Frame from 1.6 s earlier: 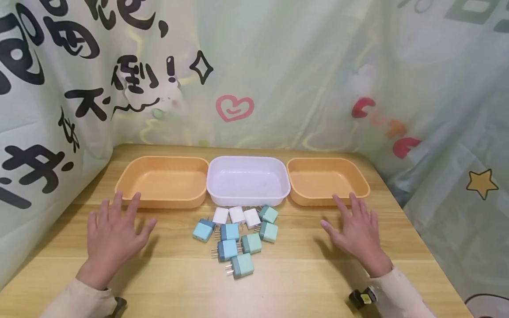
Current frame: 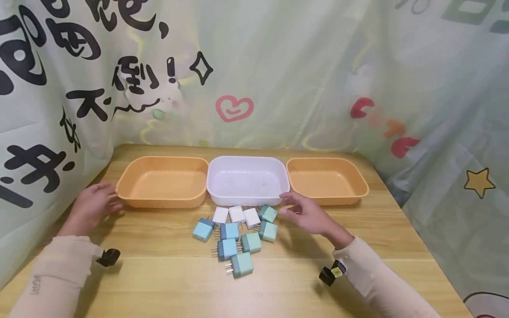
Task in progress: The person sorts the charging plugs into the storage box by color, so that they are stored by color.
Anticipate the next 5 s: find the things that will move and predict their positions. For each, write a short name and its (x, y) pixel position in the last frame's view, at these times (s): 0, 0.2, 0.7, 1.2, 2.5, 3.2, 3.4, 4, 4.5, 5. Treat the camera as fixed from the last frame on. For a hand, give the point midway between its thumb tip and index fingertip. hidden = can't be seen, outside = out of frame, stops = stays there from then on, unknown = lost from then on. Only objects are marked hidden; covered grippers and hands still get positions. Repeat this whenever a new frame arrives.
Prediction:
green charging plug: (268, 231) (268, 231) (268, 231) (268, 232) (269, 230) (267, 219) (265, 215) (256, 205) (247, 198) (238, 195)
right hand: (285, 205) (282, 206) (279, 213) (275, 225) (273, 228) (269, 219) (267, 215) (258, 202) (249, 197) (239, 193)

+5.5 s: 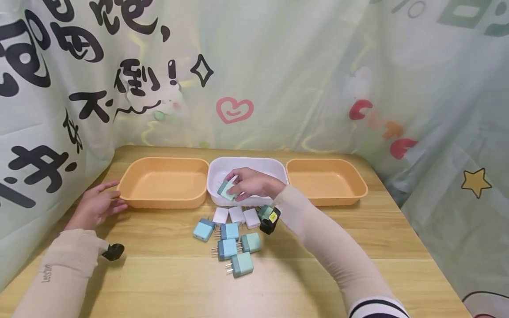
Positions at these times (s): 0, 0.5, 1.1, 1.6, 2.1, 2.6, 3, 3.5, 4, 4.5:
green charging plug: (227, 190) (217, 189) (199, 184) (185, 179) (171, 183) (173, 188) (174, 189) (177, 189) stops
right hand: (228, 189) (218, 186) (201, 183) (187, 176) (175, 182) (178, 187) (181, 188) (179, 183) (181, 167) (198, 164)

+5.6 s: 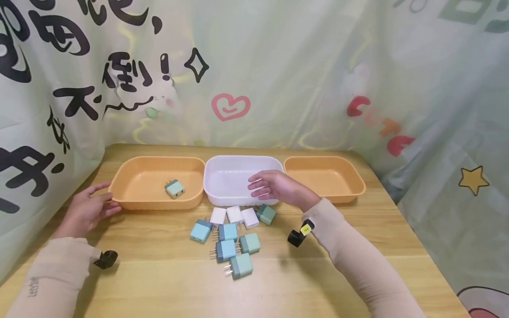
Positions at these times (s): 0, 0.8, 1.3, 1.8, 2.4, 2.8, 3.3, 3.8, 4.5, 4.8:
green charging plug: (266, 214) (266, 214) (266, 214) (266, 214) (269, 216) (272, 217) (271, 218) (268, 216) (261, 208) (257, 204)
right hand: (256, 180) (280, 197) (278, 206) (273, 213) (273, 215) (274, 216) (273, 216) (270, 215) (263, 205) (259, 201)

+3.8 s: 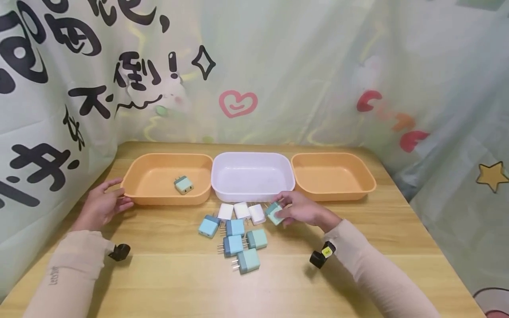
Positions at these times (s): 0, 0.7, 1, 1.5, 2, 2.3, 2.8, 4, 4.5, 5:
green charging plug: (275, 213) (268, 204) (264, 200) (255, 194) (245, 189) (237, 188) (227, 186) (195, 182) (184, 184) (175, 183)
right hand: (277, 211) (270, 201) (265, 198) (258, 192) (247, 187) (239, 186) (228, 183) (196, 179) (187, 184) (180, 187)

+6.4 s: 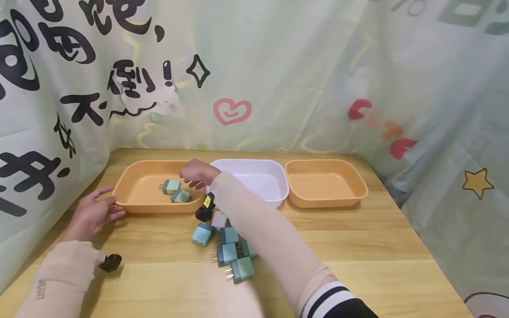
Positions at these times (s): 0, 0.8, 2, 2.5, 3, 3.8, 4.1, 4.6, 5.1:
green charging plug: (247, 249) (247, 249) (247, 249) (247, 249) (252, 247) (257, 242) (255, 235) (240, 218) (220, 203)
right hand: (184, 175) (212, 171) (251, 223) (254, 237) (258, 246) (258, 241) (255, 234) (242, 216) (221, 200)

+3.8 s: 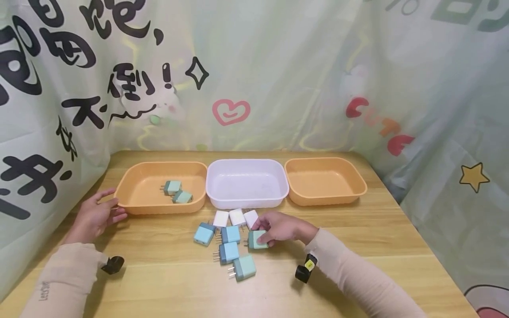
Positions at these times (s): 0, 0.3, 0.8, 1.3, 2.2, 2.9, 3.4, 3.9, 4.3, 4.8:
green charging plug: (258, 239) (256, 232) (241, 216) (221, 202) (191, 183) (182, 178) (185, 183) (188, 183) stops
right hand: (259, 239) (256, 232) (243, 215) (222, 199) (194, 181) (187, 177) (193, 182) (194, 182) (185, 174) (197, 187)

